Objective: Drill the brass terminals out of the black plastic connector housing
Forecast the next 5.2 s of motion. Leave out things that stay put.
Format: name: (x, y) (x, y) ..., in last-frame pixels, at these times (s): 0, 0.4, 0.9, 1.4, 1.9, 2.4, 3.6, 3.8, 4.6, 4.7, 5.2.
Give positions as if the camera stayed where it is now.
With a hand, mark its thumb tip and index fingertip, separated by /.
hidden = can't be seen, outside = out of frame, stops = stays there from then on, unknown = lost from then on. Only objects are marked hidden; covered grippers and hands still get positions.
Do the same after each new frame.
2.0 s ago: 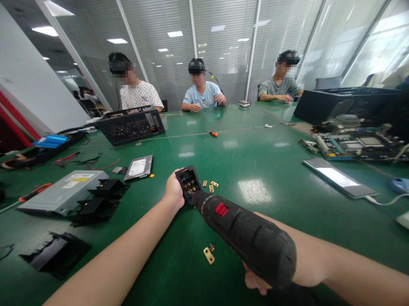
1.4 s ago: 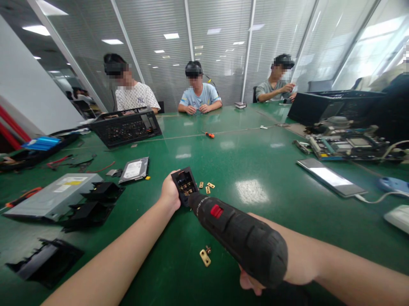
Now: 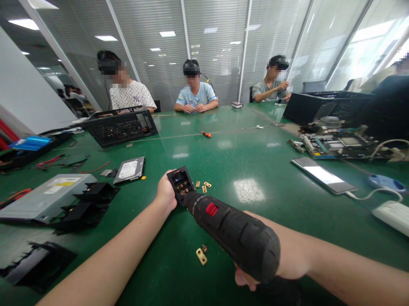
right hand: outside/(221, 271) outside/(241, 273) outside/(221, 269) outside/(219, 275) outside/(221, 271) outside/(224, 272) outside/(219, 274) outside/(218, 274) outside/(214, 273) outside/(214, 274) outside/(217, 272)

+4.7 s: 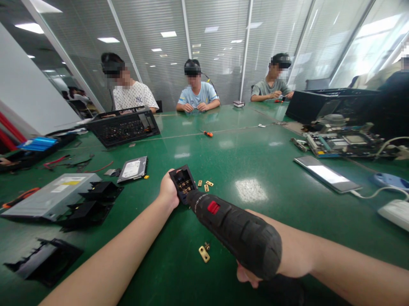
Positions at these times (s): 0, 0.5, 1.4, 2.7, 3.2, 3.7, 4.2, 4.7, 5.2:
right hand: outside/(216, 270) outside/(220, 268) outside/(223, 271) (226, 272)/(216, 244) (231, 267)/(210, 238) (226, 268)/(210, 242) (231, 262)/(216, 236) (228, 259)/(220, 241) (228, 255)/(222, 243)

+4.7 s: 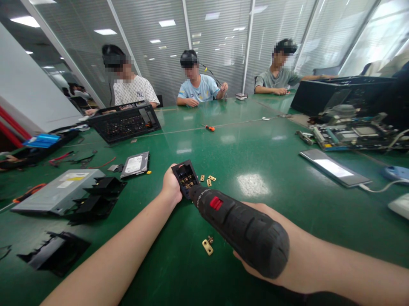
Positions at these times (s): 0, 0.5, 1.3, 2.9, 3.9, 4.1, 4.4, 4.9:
right hand: (232, 253)/(223, 236) (232, 249)/(226, 238) (235, 252)/(222, 233) (232, 267)/(229, 239) (225, 257)/(217, 239) (223, 256)/(215, 236) (229, 259)/(216, 229) (226, 255)/(218, 237)

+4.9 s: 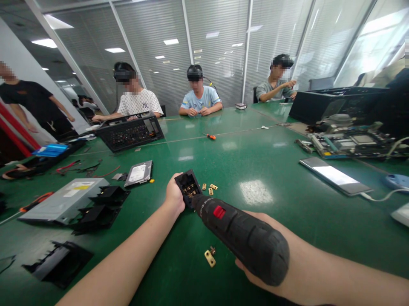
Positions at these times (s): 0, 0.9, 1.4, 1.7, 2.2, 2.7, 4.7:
black cordless drill with red switch: (241, 237) (239, 239) (243, 238) (246, 255) (237, 270) (237, 268) (241, 268)
right hand: (229, 265)/(221, 246) (230, 266)/(225, 247) (234, 269)/(225, 244) (228, 279)/(224, 260) (220, 269)/(213, 252) (222, 271)/(214, 255) (221, 281)/(215, 266)

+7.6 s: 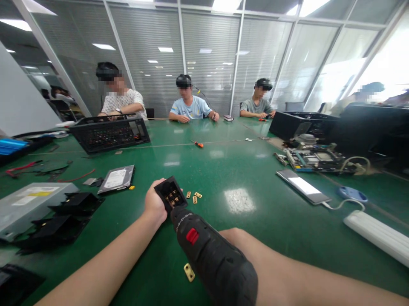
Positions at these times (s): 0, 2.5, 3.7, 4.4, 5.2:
left hand: (165, 180)/(171, 182) (169, 177)/(184, 180) stops

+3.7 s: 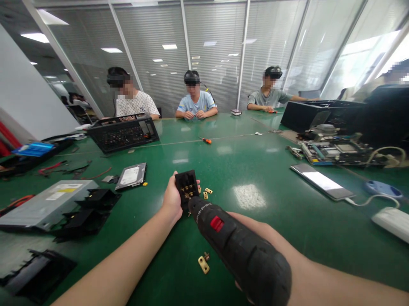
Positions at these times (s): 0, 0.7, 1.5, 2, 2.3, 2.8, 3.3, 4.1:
right hand: (224, 256)/(212, 215) (225, 260)/(210, 219) (225, 271)/(214, 214) (222, 274)/(210, 218) (221, 270)/(208, 217) (226, 283)/(207, 218) (235, 302)/(211, 216) (238, 295)/(205, 226)

